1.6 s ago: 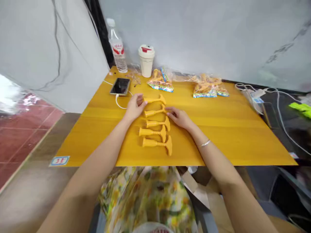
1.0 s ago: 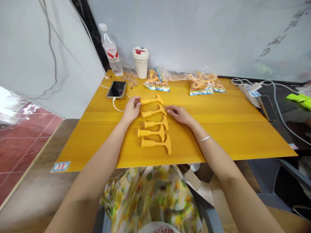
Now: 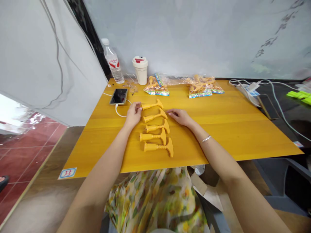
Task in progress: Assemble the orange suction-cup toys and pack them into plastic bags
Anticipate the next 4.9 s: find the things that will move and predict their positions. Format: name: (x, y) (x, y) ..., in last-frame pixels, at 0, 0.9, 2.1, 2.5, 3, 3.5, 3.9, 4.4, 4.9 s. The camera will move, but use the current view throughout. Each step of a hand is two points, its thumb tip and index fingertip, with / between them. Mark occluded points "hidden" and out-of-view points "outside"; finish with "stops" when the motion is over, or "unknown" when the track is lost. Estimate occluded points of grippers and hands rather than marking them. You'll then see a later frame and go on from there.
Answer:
orange T-handle toy: (153, 105) (154, 105) (157, 100) stops
orange T-handle toy: (155, 116) (151, 118) (157, 105) stops
orange T-handle toy: (158, 127) (156, 128) (157, 113) (155, 112) (157, 113) stops
orange T-handle toy: (154, 137) (154, 137) (148, 118) (151, 119) stops
orange T-handle toy: (159, 148) (159, 148) (158, 146) (161, 134) stops
left hand: (141, 108)/(141, 104) (142, 109)/(143, 103) (140, 102)/(147, 102) stops
right hand: (169, 114)/(166, 113) (155, 131)/(152, 114) (146, 149)/(139, 122) (155, 117)/(158, 101) (170, 110)/(169, 105) (172, 107)/(175, 96) (168, 112)/(168, 106) (168, 112)/(167, 106) unknown

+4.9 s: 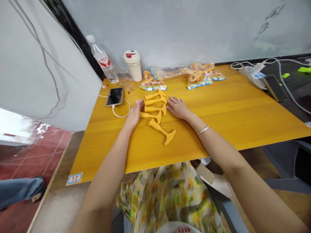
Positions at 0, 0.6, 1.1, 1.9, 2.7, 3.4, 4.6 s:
orange T-handle toy: (162, 130) (162, 130) (162, 130) (151, 131) stops
left hand: (137, 100)/(145, 99) (137, 100)/(145, 99) (137, 100)/(141, 99) (133, 98)/(145, 98) (133, 97)/(145, 97) (130, 96)/(146, 96) (137, 100)/(146, 98)

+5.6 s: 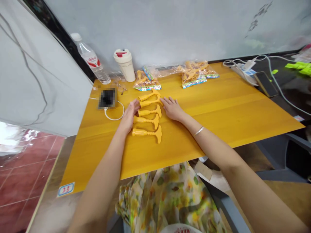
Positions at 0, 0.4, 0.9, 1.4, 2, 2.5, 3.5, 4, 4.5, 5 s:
right hand: (164, 107)/(161, 99) (164, 107)/(161, 100) (163, 107)/(160, 100) (163, 107)/(160, 100) (163, 107)/(160, 100) (163, 107)/(160, 100) (160, 107)/(156, 103) stops

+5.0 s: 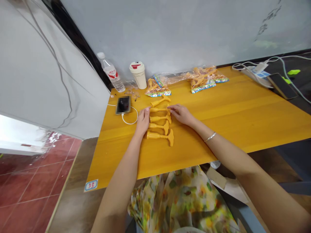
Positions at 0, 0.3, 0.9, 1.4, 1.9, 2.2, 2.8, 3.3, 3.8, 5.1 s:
right hand: (171, 111)/(166, 108) (170, 111)/(166, 109) (169, 114)/(165, 110) (169, 114)/(165, 111) (169, 114)/(164, 111) (169, 113)/(163, 109) (170, 111)/(167, 101) (169, 111)/(167, 102) (169, 113)/(165, 110) (167, 116)/(163, 112)

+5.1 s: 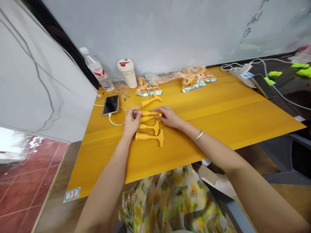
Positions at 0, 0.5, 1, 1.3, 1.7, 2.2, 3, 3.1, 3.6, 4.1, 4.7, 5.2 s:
orange T-handle toy: (151, 101) (151, 101) (151, 101) (151, 101) (151, 101) (151, 101) (151, 101) (151, 101) (151, 101) (151, 101) (150, 102) (143, 105)
left hand: (140, 112)/(139, 110) (140, 112)/(139, 110) (141, 113)/(140, 110) (139, 113)/(139, 110) (139, 113)/(139, 110) (139, 113)/(139, 110) (139, 113)/(140, 110) (139, 113)/(139, 110) (140, 113)/(140, 110) (140, 111)/(140, 110) (134, 108)/(134, 108) (140, 108)/(138, 106)
right hand: (157, 116)/(153, 112) (157, 116)/(155, 110) (157, 115)/(156, 110) (157, 115)/(155, 109) (158, 115)/(155, 109) (158, 115)/(154, 111) (189, 91)/(189, 85) (191, 92)/(190, 87) (174, 91)/(170, 90) (159, 111)/(158, 109) (153, 102)/(150, 101) (150, 99)/(150, 94)

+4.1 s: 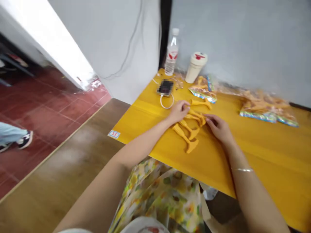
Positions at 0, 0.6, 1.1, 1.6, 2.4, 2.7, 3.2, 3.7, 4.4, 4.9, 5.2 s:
orange T-handle toy: (201, 103) (200, 103) (205, 104) (238, 112) (236, 117) (245, 121) stops
orange T-handle toy: (196, 115) (195, 110) (198, 111) (198, 111) (198, 111) (198, 112) (196, 110) (210, 115) (227, 120) (230, 122) (229, 123)
left hand: (188, 106)/(189, 105) (185, 101)/(185, 101) (198, 105)/(194, 101) unknown
right hand: (206, 116)/(205, 114) (201, 105)/(199, 102) (210, 102)/(211, 96) (235, 114)/(228, 116) (234, 120)/(225, 114) (208, 117)/(205, 112) (202, 117)/(200, 112) (213, 117)/(210, 115) (230, 116)/(235, 112) (234, 120)/(240, 114) (227, 122)/(240, 115)

